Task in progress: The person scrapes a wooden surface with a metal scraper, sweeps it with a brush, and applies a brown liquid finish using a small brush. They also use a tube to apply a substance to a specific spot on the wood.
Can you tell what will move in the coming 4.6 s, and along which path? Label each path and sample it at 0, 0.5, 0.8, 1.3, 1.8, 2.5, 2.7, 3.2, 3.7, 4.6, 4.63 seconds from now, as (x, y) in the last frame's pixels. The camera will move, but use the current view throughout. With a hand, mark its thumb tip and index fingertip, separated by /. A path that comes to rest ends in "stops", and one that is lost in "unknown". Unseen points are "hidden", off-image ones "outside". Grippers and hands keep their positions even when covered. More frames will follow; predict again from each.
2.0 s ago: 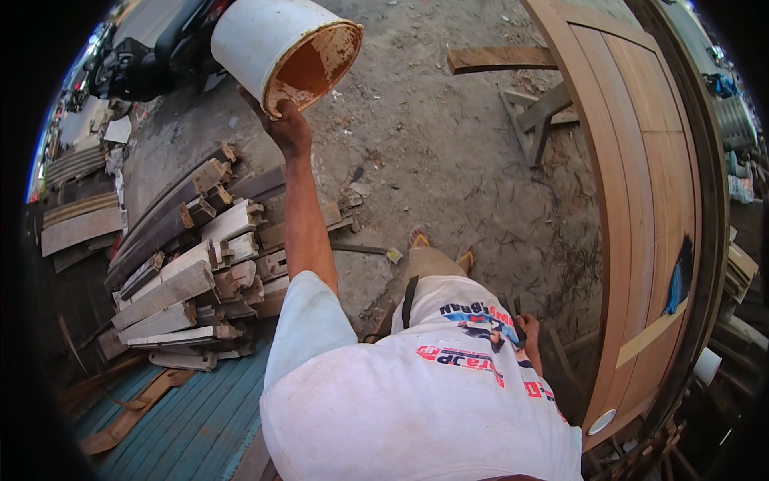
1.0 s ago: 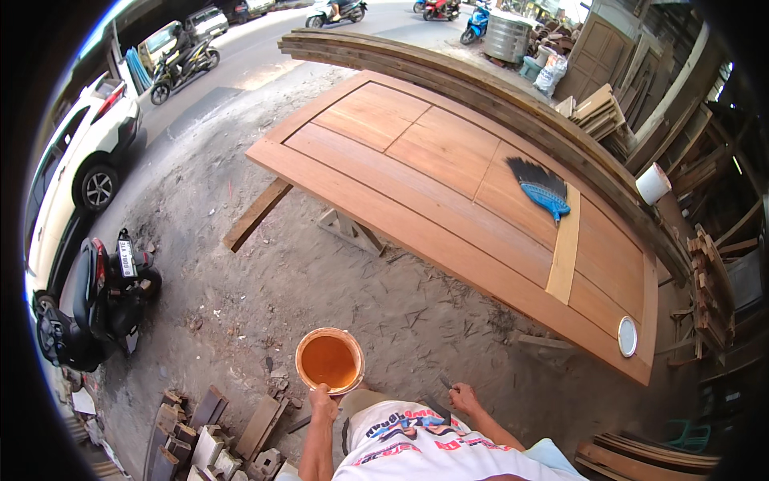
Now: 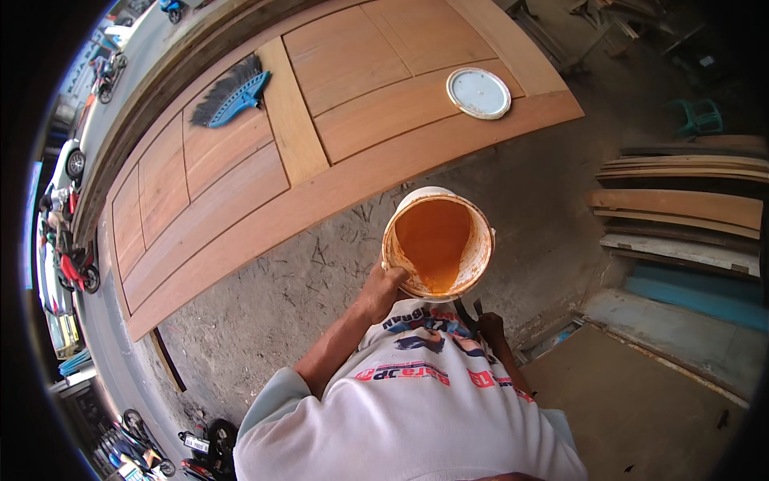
white bucket of orange filler: (437, 243) (552, 166) (525, 79) (467, 14) (480, 31) (496, 35) (498, 35) (488, 26) (468, 16) (466, 24) (466, 24)
putty knife with yellow wooden handle: (488, 284) (545, 275) (571, 235) (603, 218) (601, 134) (566, 86) (553, 71) (514, 33) (516, 23) (558, 116) (560, 116)
round white bucket lid: (478, 93) (478, 93) (478, 93) (478, 93) (478, 93) (478, 93) (478, 93) (478, 93) (478, 93) (441, 97) (432, 95)
left hand: (407, 272)/(415, 254) (515, 179)/(521, 176) (511, 104)/(509, 99) (462, 40)/(451, 37) (475, 50)/(472, 54) (498, 62)/(461, 45) (500, 63)/(464, 45) (483, 39)/(481, 57) (461, 28)/(454, 44) (465, 123)/(451, 100) (455, 121)/(441, 100)
right hand: (479, 313)/(478, 316) (545, 277)/(544, 272) (572, 234)/(569, 230) (602, 215)/(599, 214) (603, 133)/(599, 130) (503, 50)/(497, 50) (505, 54)/(496, 56) (520, 27)/(524, 37) (520, 21)/(515, 28) (566, 127)/(560, 119) (566, 126)/(561, 117)

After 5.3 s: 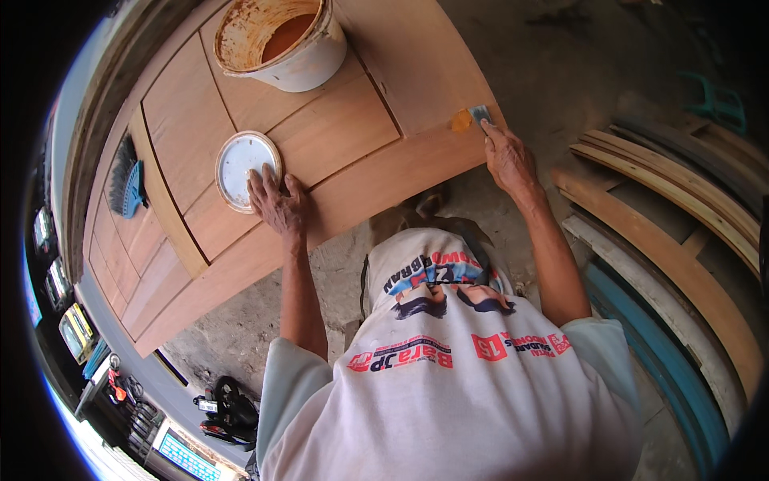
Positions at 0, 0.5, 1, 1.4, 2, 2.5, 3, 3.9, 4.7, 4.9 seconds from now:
putty knife with yellow wooden handle: (485, 124) (489, 113) (480, 145) (473, 132) (462, 149) (493, 118) (451, 134) (438, 136) (462, 141) (423, 145)
right hand: (490, 142)/(486, 126) (494, 130)/(490, 112) (487, 162)/(482, 143) (474, 141)/(474, 124) (469, 166)/(458, 145) (512, 132)/(495, 120) (470, 153)/(457, 138) (447, 157)/(443, 140) (477, 152)/(471, 135) (435, 169)/(431, 152)

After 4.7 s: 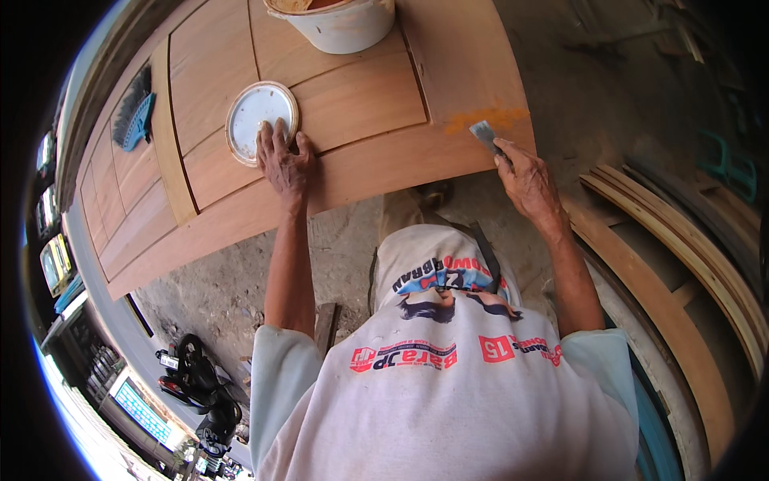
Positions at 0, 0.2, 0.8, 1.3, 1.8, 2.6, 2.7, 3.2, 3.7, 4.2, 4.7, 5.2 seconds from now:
putty knife with yellow wooden handle: (490, 141) (450, 136) (460, 137) (469, 133) (506, 158) (531, 138) (517, 124) (550, 160) (618, 140) (641, 92) (581, 18) outside
left hand: (300, 135)/(279, 120) (300, 134)/(280, 119) (305, 136)/(283, 120) (304, 136)/(283, 120) (299, 135)/(279, 120) (295, 138)/(276, 121) (295, 139)/(276, 122) (395, 101)/(379, 82) (405, 74)/(397, 73) (548, 50)/(526, 29) (321, 42)/(300, 57) (431, 28)/(418, 35)
right hand: (503, 155)/(501, 138) (456, 163)/(456, 145) (460, 163)/(460, 144) (467, 163)/(468, 144) (510, 174)/(506, 158) (535, 156)/(532, 138) (526, 153)/(523, 134) (553, 169)/(551, 151) (617, 137)/(612, 124) (643, 86)/(633, 78) (581, 13)/(568, 7) outside

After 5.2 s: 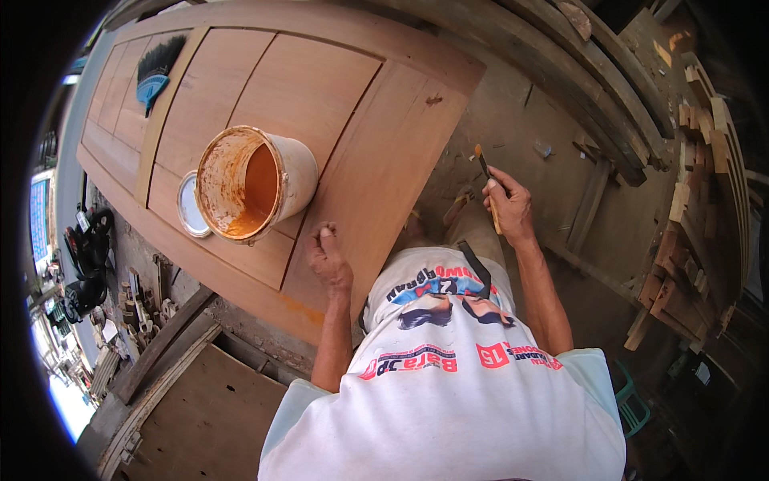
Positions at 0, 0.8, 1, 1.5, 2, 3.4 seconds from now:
putty knife with yellow wooden handle: (489, 188) (500, 130) (481, 120) (400, 168) (318, 205) (206, 216)
wide steel chisel: hidden hidden hidden outside outside (454, 139)
left hand: (321, 232)/(321, 221) (452, 161)/(438, 125) (438, 179)/(428, 144) (392, 211)/(376, 189) (339, 236)/(317, 217) (239, 225)/(221, 219)
right hand: (489, 182)/(484, 170) (499, 124)/(492, 117) (486, 130)/(478, 116) (409, 177)/(398, 156) (414, 21)/outside (476, 193)/(472, 157)

